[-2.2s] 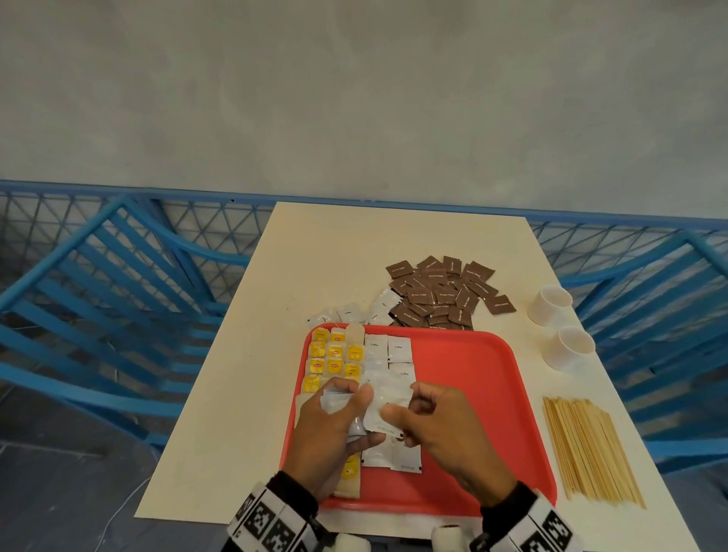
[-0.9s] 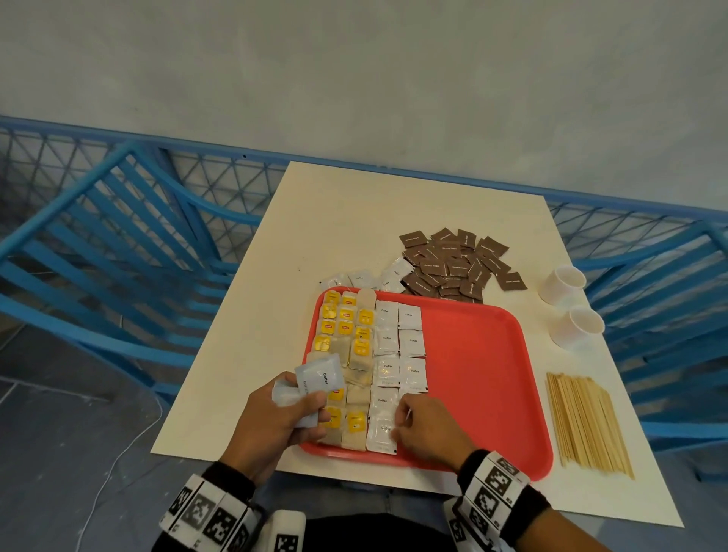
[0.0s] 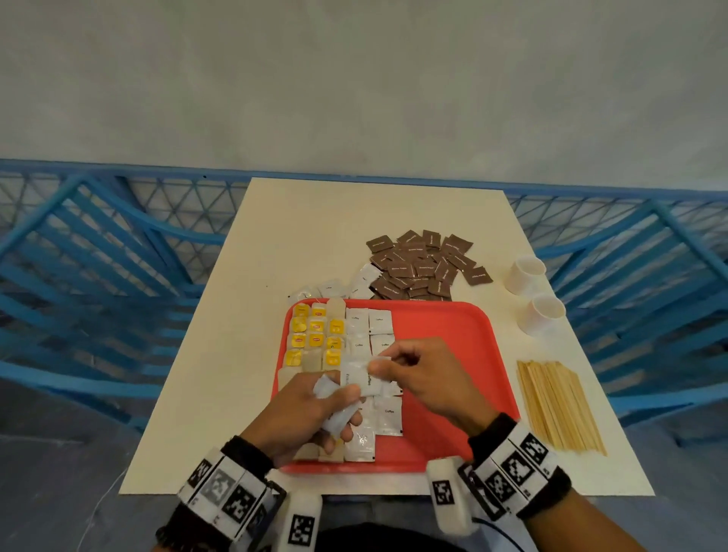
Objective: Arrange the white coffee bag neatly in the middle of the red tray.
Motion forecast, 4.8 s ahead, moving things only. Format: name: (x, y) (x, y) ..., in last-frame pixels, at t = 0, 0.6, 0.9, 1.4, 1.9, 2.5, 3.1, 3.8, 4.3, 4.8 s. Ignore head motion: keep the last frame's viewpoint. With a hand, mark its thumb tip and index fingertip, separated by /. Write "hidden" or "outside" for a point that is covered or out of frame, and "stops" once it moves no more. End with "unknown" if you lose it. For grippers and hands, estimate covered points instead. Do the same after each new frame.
white coffee sachet: (359, 378) (391, 371) (388, 445) stops
white coffee sachet: hidden hidden hidden (313, 422) (348, 366) (358, 361) (361, 312) (356, 317) stops
white coffee sachet: hidden hidden hidden hidden hidden hidden hidden (310, 359) (364, 343) (374, 341)
white coffee sachet: (334, 404) (349, 410) (299, 433) (302, 401) (305, 367) (314, 363) (297, 376) (314, 363) (328, 353) (334, 365)
left hand: (361, 383)/(363, 393) (373, 389)/(376, 401) (320, 407)/(326, 418) (324, 426)/(340, 406) (339, 353)/(334, 356) (344, 362)/(337, 376) (322, 367)/(323, 381) (320, 352)/(329, 342) (362, 359)/(359, 357) (363, 361)/(363, 366)
right hand: (368, 364)/(374, 368) (399, 366)/(407, 382) (393, 438)/(403, 431) (382, 439)/(388, 423) (358, 349)/(366, 368) (366, 338)/(370, 353) (371, 312)/(369, 315) (342, 308)/(344, 321) (372, 317)/(372, 329) (372, 337)/(385, 357)

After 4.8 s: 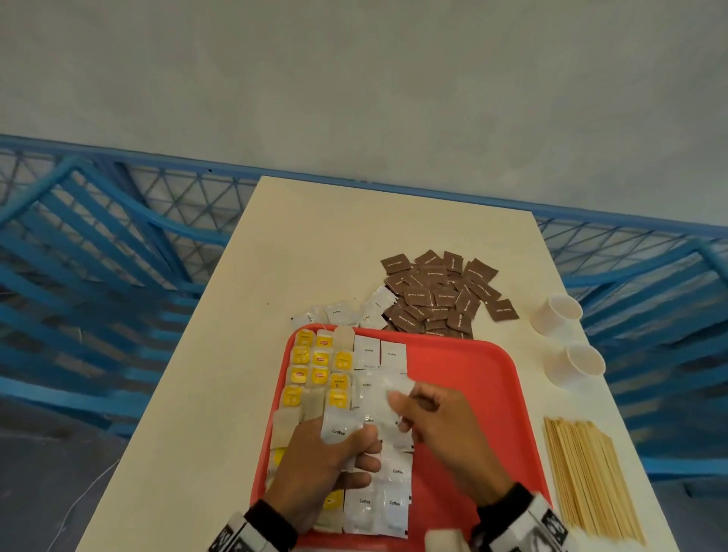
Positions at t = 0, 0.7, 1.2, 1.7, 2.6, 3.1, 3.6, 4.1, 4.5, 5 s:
white coffee sachet: (390, 398) (393, 359) stops
white coffee sachet: (340, 427) (303, 439) (303, 440) (300, 434) (356, 416) (373, 449) (373, 385) (366, 384) stops
left hand: (376, 427)/(375, 429) (332, 436)/(332, 441) (332, 436)/(330, 438) (326, 430)/(331, 434) (370, 431)/(378, 409) (388, 468)/(391, 434) (327, 460)/(325, 457) (297, 396)/(294, 407) (298, 313)/(285, 317) (336, 309)/(350, 289)
right hand: (388, 395)/(401, 418) (403, 357)/(413, 364) (392, 379)/(404, 360) (393, 365)/(402, 351) (361, 407)/(381, 427) (376, 445)/(389, 462) (380, 385)/(388, 391) (382, 355)/(391, 364) (371, 315)/(376, 288) (370, 320)/(372, 297)

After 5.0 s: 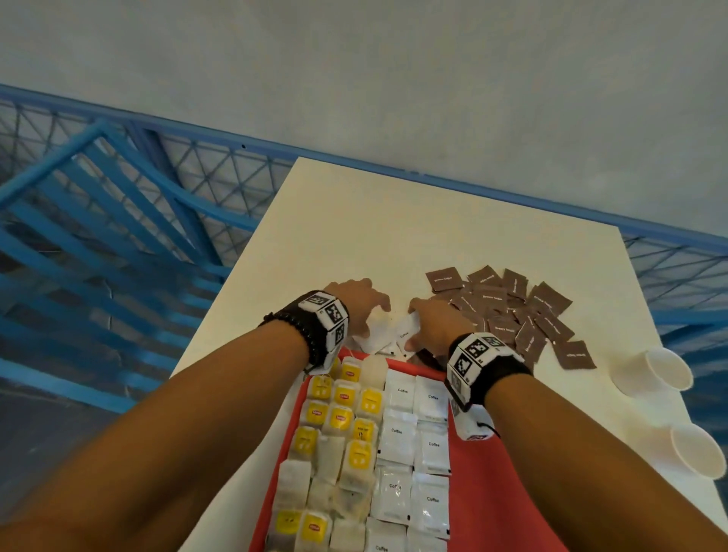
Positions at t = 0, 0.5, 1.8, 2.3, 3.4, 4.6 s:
bunch of white coffee sachets: (384, 333) (387, 331) (271, 353) (336, 369) outside outside
left hand: (369, 332)/(388, 307) (384, 336)/(384, 317) (282, 343)/(296, 334) (378, 369)/(372, 356) outside (349, 485)/(407, 531)
right hand: (408, 348)/(413, 318) (445, 304)/(437, 305) (358, 324)/(376, 324) (410, 357)/(413, 338) outside outside

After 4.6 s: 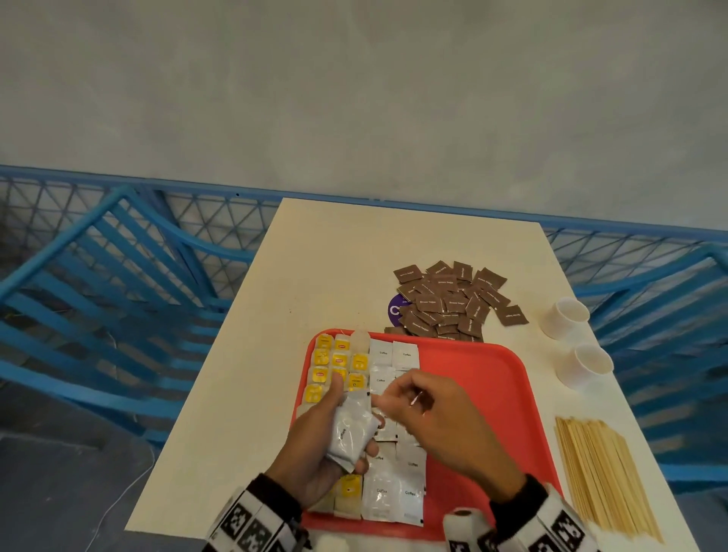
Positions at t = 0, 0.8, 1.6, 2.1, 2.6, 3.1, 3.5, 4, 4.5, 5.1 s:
white coffee sachet: (353, 428) (395, 428) (391, 429) (382, 421) stops
white coffee sachet: hidden hidden hidden hidden (330, 438) (396, 419) (392, 432) (427, 426) (412, 423) hidden
bunch of white coffee sachets: (346, 442) (352, 418) (341, 455) (301, 463) (324, 453) (360, 431) (355, 403) (333, 447) (332, 454) (355, 454)
left hand: (343, 372)/(384, 401) (386, 410)/(378, 414) (370, 470)/(362, 464) (333, 462)/(327, 456) (314, 382)/(363, 417) (389, 401)/(393, 406) (386, 406)/(382, 404) (364, 444)/(357, 448) (361, 445)/(357, 461) (366, 400)/(391, 413)
right hand: (377, 402)/(386, 403) (391, 428)/(409, 448) (393, 435)/(398, 442) (395, 417)/(404, 431) (376, 406)/(378, 414) (405, 402)/(410, 410) (405, 429)/(409, 414) (435, 430)/(437, 436) (422, 426)/(426, 437) (370, 437)/(388, 438)

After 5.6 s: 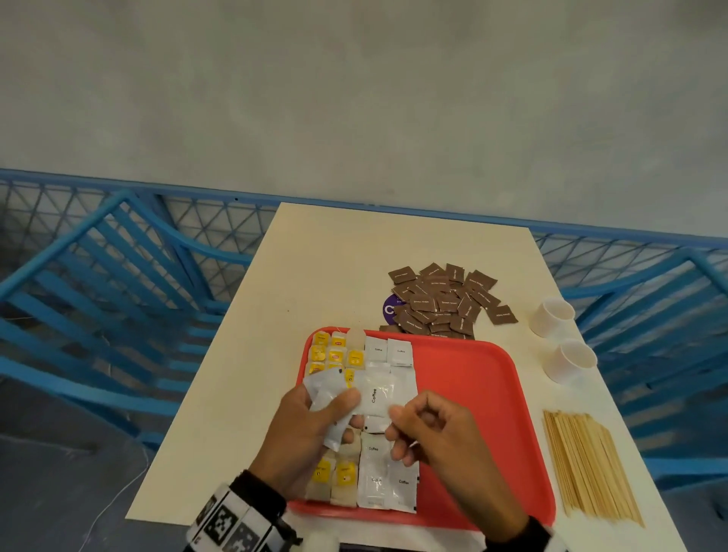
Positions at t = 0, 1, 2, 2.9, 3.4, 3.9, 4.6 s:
white coffee sachet: (374, 394) (387, 447) hidden (377, 447) stops
white coffee sachet: (326, 395) (305, 404) (354, 440) (406, 411) (407, 450) stops
white coffee sachet: hidden hidden hidden (373, 379) (367, 405) (362, 428) (379, 398)
left hand: (360, 394)/(358, 383) (333, 411)/(332, 409) (377, 452)/(378, 426) (403, 389)/(394, 399) (386, 456)/(383, 432) (389, 417)/(382, 413) (372, 398)/(364, 409)
right hand: (390, 410)/(400, 428) (394, 445)/(404, 451) (364, 411)/(366, 424) (413, 412)/(417, 415) (418, 456)/(421, 461) (424, 428)/(440, 441) (400, 396)/(409, 423)

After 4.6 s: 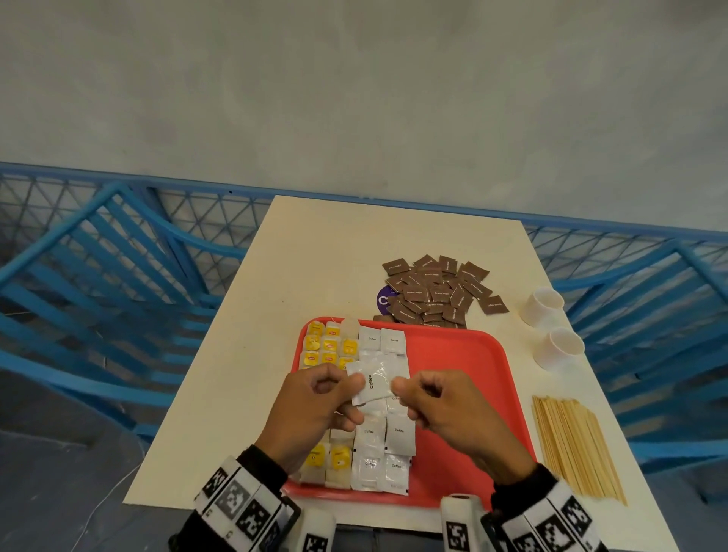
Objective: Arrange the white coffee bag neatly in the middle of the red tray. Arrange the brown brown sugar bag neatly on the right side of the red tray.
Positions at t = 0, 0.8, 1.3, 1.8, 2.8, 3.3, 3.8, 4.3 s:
white coffee sachet: (371, 380) (387, 452) (377, 469) (369, 469) hidden hidden hidden hidden
handful of brown sugar sachets: hidden hidden hidden (385, 318) (385, 318) (374, 309) (365, 300) (359, 293)
handful of brown sugar sachets: (415, 295) (415, 295) (415, 295) (415, 295) (419, 282) (416, 283) (426, 283) (426, 283)
left hand: (364, 379)/(356, 391) (345, 424)/(339, 442) (356, 460)/(352, 468) (356, 464)/(355, 464) (375, 304)/(365, 307) (386, 314)/(379, 305) (401, 323)/(393, 304) (391, 310)/(383, 309)
right hand: (391, 377)/(400, 403) (392, 453)/(403, 456) (396, 462)/(400, 473) (379, 473)/(390, 483) (388, 310)/(405, 298) (398, 305)/(405, 291) (426, 292)/(417, 281) (427, 285)/(428, 288)

